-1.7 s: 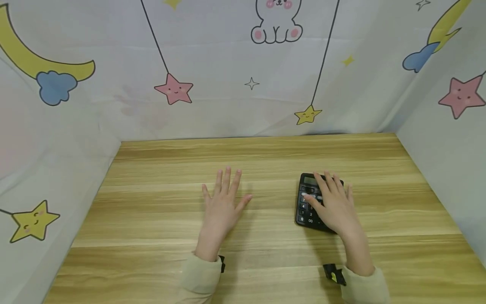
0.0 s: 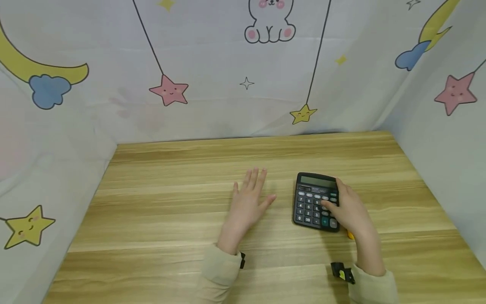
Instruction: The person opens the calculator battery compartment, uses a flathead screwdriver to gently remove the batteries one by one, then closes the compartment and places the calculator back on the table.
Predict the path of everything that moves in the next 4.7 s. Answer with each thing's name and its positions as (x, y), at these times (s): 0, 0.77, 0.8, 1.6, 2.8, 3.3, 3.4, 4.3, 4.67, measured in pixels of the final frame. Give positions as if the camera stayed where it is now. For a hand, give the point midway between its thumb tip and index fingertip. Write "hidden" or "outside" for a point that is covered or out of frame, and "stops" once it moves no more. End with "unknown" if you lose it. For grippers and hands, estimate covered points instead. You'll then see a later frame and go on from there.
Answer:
left hand: (266, 180) (277, 181) (278, 181) (287, 187) (291, 189) (289, 191) stops

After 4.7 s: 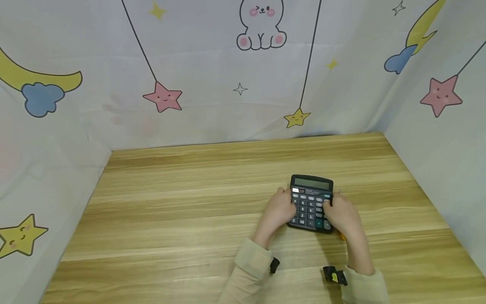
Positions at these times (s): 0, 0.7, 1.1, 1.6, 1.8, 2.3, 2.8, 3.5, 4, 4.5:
black desktop calculator: (311, 203) (313, 201) (314, 200) (315, 197) (315, 196) (316, 194) (316, 193) (317, 190) stops
left hand: (286, 198) (288, 194) (289, 192) (289, 190) (289, 189) (290, 187) (290, 186) stops
right hand: (325, 196) (326, 196) (327, 195) (328, 193) (330, 191) (331, 190) (332, 187) (335, 179) (337, 179) (340, 179)

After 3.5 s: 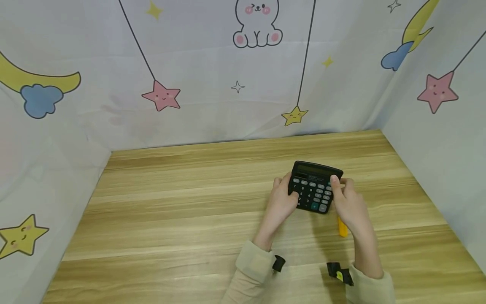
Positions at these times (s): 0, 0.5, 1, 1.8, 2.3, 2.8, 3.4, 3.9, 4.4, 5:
left hand: (287, 181) (288, 180) (288, 180) (289, 174) (292, 171) (291, 174) (291, 182) (291, 186) (288, 187) (287, 189)
right hand: (332, 176) (334, 176) (336, 176) (335, 178) (333, 176) (331, 179) (324, 185) (322, 188) (319, 189) (317, 192)

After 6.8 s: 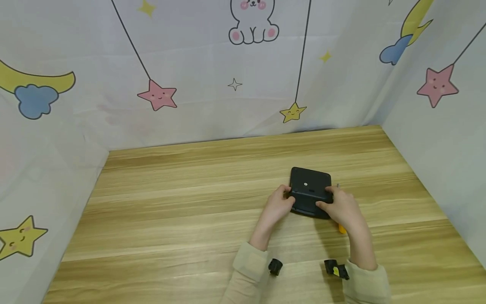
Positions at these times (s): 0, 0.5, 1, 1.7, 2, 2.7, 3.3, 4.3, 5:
right hand: (316, 195) (316, 195) (316, 194) (308, 191) (307, 193) (307, 194) (306, 194) (307, 191) (306, 190)

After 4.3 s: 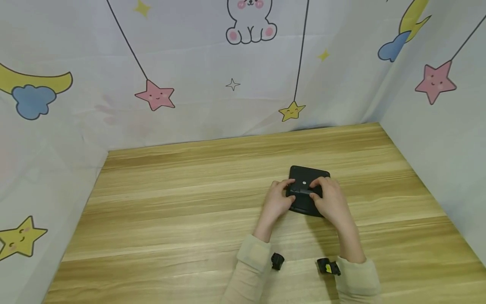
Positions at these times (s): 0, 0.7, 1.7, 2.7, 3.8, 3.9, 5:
small black battery cover: (310, 192) (310, 191) (309, 193) (312, 200) (315, 218) (315, 219) (315, 229)
right hand: (306, 190) (306, 188) (306, 188) (311, 194) (310, 211) (310, 212) (309, 220)

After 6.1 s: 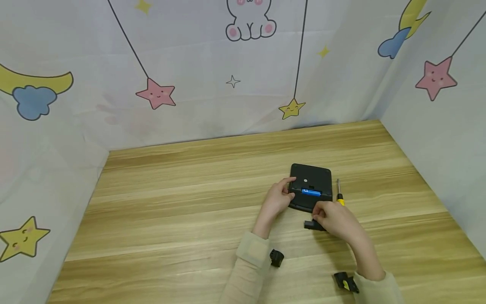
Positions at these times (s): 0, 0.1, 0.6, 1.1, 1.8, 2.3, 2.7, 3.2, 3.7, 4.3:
right hand: (308, 216) (308, 216) (309, 212) (313, 206) (320, 203) (325, 200) (329, 200) (333, 202) (335, 207) (336, 209)

